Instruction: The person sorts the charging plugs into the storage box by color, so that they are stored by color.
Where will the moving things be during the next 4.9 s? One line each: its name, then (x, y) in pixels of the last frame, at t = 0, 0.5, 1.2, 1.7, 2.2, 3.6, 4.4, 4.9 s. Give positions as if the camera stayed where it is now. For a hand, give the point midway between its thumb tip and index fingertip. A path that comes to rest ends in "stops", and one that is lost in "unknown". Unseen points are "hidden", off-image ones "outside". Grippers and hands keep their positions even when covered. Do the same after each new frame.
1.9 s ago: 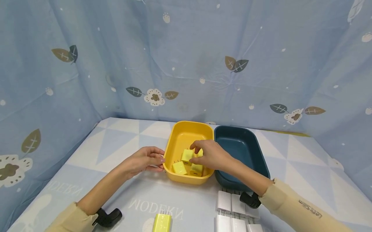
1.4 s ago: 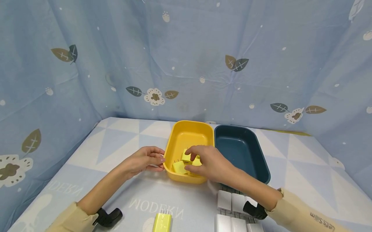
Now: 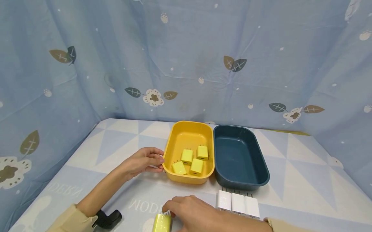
yellow charging plug: (162, 224) (162, 223) (161, 223) (165, 218) (173, 196) (182, 143) (180, 136) (179, 140)
right hand: (163, 227) (164, 227) (162, 227) (165, 220) (173, 199) (182, 146) (180, 138) (179, 142)

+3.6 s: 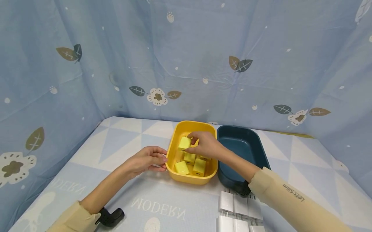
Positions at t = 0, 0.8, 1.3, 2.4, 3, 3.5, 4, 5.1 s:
yellow charging plug: (185, 143) (183, 136) (182, 140) (179, 151) stops
right hand: (185, 145) (183, 138) (182, 142) (180, 147) (197, 141) (222, 142) (250, 156) (261, 210)

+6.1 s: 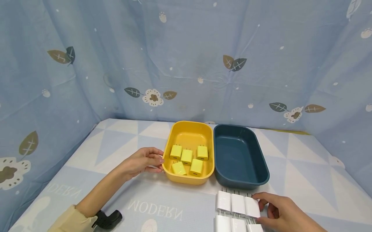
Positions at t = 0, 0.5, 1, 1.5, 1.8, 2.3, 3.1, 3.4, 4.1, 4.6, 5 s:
white charging plug: (252, 207) (257, 203) (256, 188) (248, 169) (238, 166) (230, 168) (225, 170) stops
right hand: (253, 211) (260, 206) (260, 192) (249, 173) (240, 168) (231, 169) (227, 170) (229, 168) (239, 181) (240, 200) (238, 209)

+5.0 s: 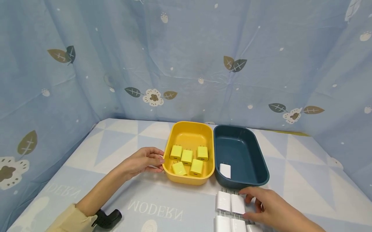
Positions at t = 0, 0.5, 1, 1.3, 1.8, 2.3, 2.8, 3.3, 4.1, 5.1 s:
white charging plug: (238, 204) (238, 204) (239, 203) (240, 201) (247, 188) (246, 173) (243, 167) (240, 169) (236, 174) (236, 173)
right hand: (239, 209) (237, 210) (239, 209) (241, 206) (249, 192) (248, 177) (244, 169) (241, 170) (239, 170) (250, 181)

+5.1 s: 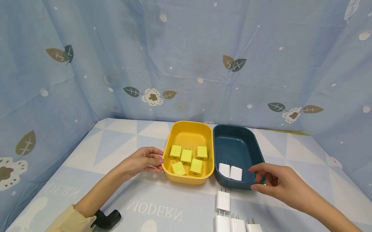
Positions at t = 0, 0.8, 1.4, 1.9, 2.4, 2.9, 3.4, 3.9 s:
white charging plug: (253, 228) (253, 228) (253, 228) (253, 228) (255, 224) (258, 210) (261, 175) (255, 168)
right hand: (250, 181) (260, 223) outside outside (257, 228) (261, 212) (264, 179) (257, 170)

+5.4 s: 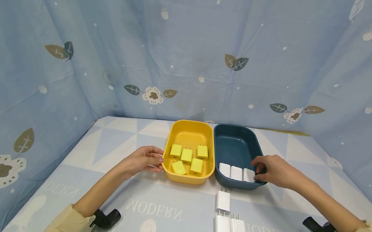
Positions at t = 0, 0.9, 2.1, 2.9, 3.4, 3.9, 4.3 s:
white charging plug: (238, 227) (238, 227) (238, 227) (238, 226) (243, 220) (246, 192) (242, 173)
right hand: (251, 174) (247, 189) outside outside (245, 221) (248, 197) (243, 176)

